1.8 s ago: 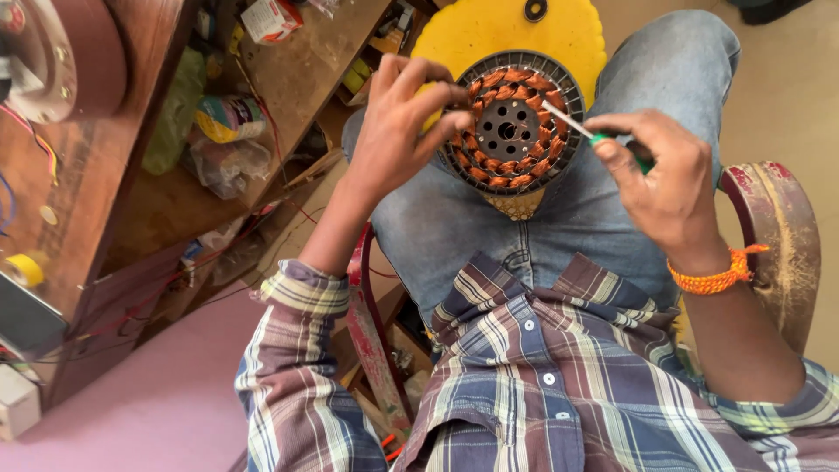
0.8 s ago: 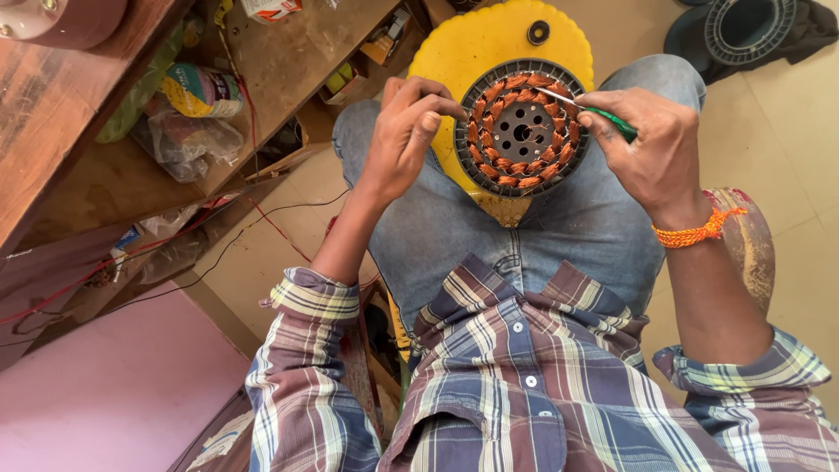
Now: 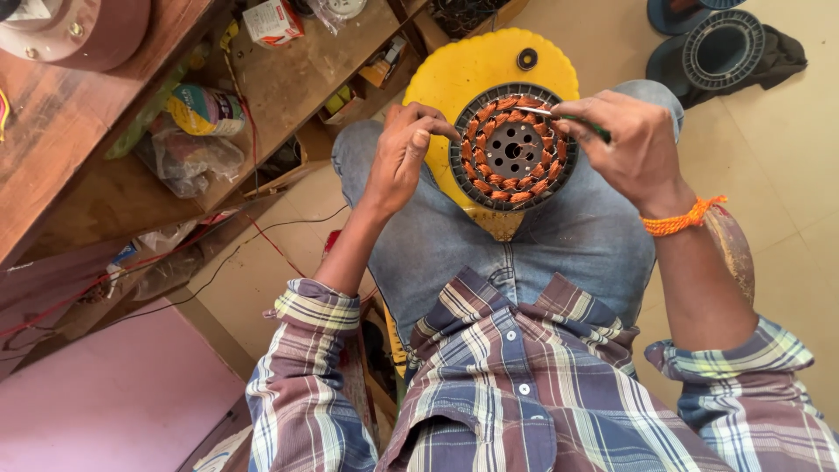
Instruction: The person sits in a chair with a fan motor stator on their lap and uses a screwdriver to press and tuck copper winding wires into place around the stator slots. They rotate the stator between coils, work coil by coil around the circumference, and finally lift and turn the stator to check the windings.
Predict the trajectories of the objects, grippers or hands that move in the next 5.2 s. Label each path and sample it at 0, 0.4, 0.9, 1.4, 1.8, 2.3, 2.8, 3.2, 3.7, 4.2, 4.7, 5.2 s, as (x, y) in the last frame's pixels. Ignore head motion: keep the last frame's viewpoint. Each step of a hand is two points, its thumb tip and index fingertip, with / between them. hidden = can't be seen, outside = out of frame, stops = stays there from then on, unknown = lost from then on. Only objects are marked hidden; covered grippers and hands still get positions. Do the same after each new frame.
green-handled screwdriver: (566, 119) (607, 59) (611, 78) (601, 78) (597, 81) (596, 83) (598, 84) (578, 98) (642, 69) (586, 103) (579, 103) (553, 122)
fan motor stator with copper windings: (514, 148) (501, 149) (493, 153) (484, 154) (490, 153) (491, 155) (494, 155) (494, 152) (500, 153) stops
left hand: (422, 131)/(450, 136) (424, 126)/(448, 134) (518, 112)/(517, 93) (505, 107)/(510, 92) (505, 121)/(508, 58) (492, 125)/(505, 96) (492, 128)/(517, 102) (493, 140)/(509, 91) (509, 144)/(520, 86) (501, 126)/(510, 96) (508, 124)/(517, 95) (507, 122)/(516, 93)
right hand: (564, 125)/(561, 108) (611, 58)/(601, 53) (616, 79)/(605, 73) (605, 80)/(598, 74) (602, 80)/(595, 73) (601, 82)/(595, 76) (603, 82)/(597, 74) (579, 103)/(577, 80) (634, 119)/(646, 45) (562, 116)/(575, 96) (557, 108)/(567, 95) (549, 122)/(543, 92)

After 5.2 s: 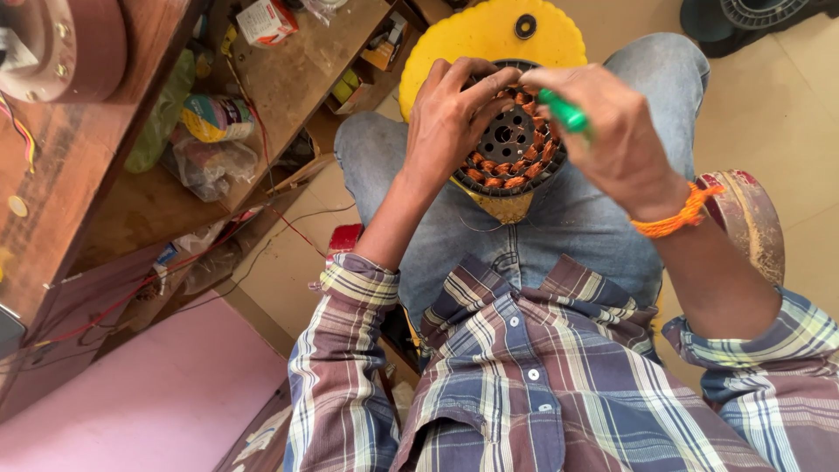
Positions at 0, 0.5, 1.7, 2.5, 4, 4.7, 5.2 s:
green-handled screwdriver: (551, 101) (567, 91) (576, 74) (557, 37) (544, 53) (559, 42) (578, 49)
fan motor stator with copper windings: (506, 131) (519, 127) (511, 130) (496, 129) (502, 129) (501, 125) (528, 121)
left hand: (509, 101)/(516, 69) (524, 97)/(530, 64) (408, 36)/(484, 44) (426, 49)/(477, 60) (485, 90)/(490, 63) (416, 91)/(426, 59) (492, 139)/(480, 103)
right hand: (548, 101)/(536, 71) (559, 97)/(554, 58) (554, 80)/(568, 63) (561, 31)/(549, 36) (531, 51)/(533, 46) (553, 41)/(552, 35) (570, 41)/(572, 34)

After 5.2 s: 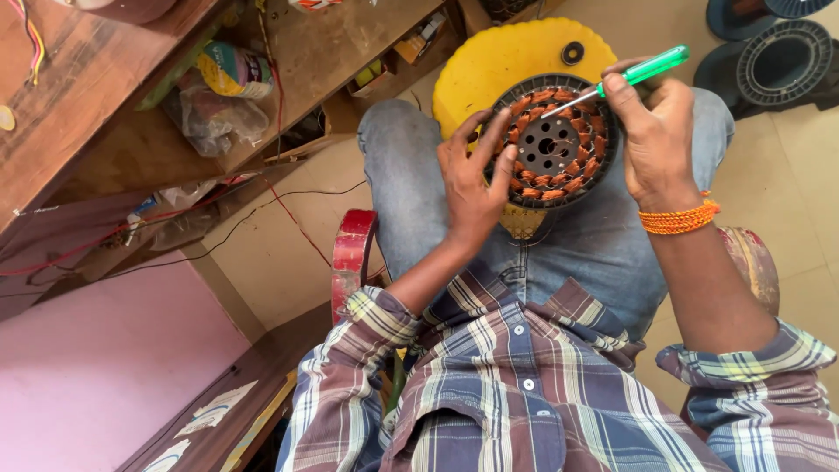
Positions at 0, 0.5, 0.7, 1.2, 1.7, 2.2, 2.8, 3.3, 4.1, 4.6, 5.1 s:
green-handled screwdriver: (613, 83) (605, 85) (598, 86) (609, 84) (600, 91) (604, 90) (600, 88) (588, 84) outside hidden hidden
left hand: (512, 152)/(508, 115) (508, 147)/(491, 106) (498, 135)/(487, 110) (501, 104)/(495, 103) (493, 114)/(489, 103) (494, 115)/(494, 102) (504, 98)/(494, 102) (493, 86)/(490, 97) (511, 6)/(535, 26) (539, 53)/(535, 47) unknown
right hand: (609, 74)/(610, 67) (600, 82)/(601, 73) (592, 87)/(595, 76) (603, 84)/(604, 74) (591, 95)/(593, 84) (595, 91)/(594, 83) (587, 92)/(586, 84) (575, 88)/(573, 80) outside unknown

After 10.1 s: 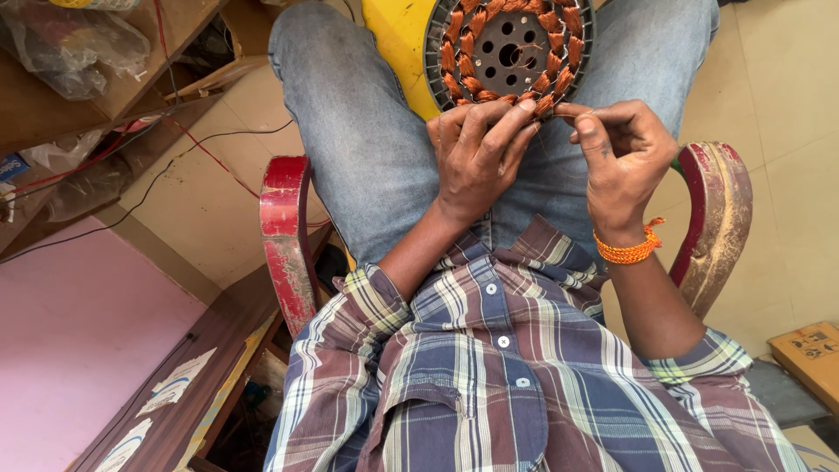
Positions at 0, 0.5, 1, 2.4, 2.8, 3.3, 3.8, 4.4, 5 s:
left hand: (535, 127)/(527, 102) (537, 126)/(542, 102) (539, 125)/(538, 105) (545, 121)/(547, 113) stops
right hand: (583, 114)/(588, 120) (572, 122)/(582, 124) (556, 135)/(571, 140) (838, 25)/outside (584, 200)/(579, 156) (586, 171)/(602, 133) (559, 199)/(562, 164) (570, 183)/(586, 120) (552, 202)/(547, 171)

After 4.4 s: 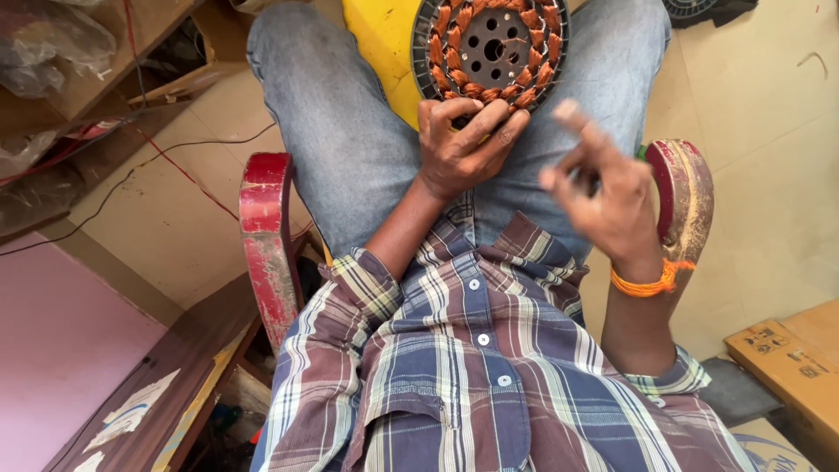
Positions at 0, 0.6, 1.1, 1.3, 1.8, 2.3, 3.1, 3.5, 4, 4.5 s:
fan motor stator with copper windings: (492, 47) (489, 48) (490, 49) (489, 49) (494, 48) (487, 45) (496, 56) (486, 61) (484, 55) (473, 65)
left hand: (514, 122)/(527, 108) (515, 121)/(528, 108) (513, 125)/(525, 114) (511, 125)/(523, 115) (516, 127)/(529, 113) (514, 119)/(520, 106) (419, 60)/(408, 12) (413, 26)/outside (493, 143)/(482, 102) (477, 139)/(480, 121)
right hand: (549, 182)/(563, 121) (533, 201)/(527, 171) (530, 215)/(525, 198) (602, 156)/(604, 141) (540, 129)/(551, 121) (667, 122)/(662, 113) (643, 132)/(610, 145) (623, 146)/(593, 157) (636, 126)/(603, 151) (607, 143)/(575, 167)

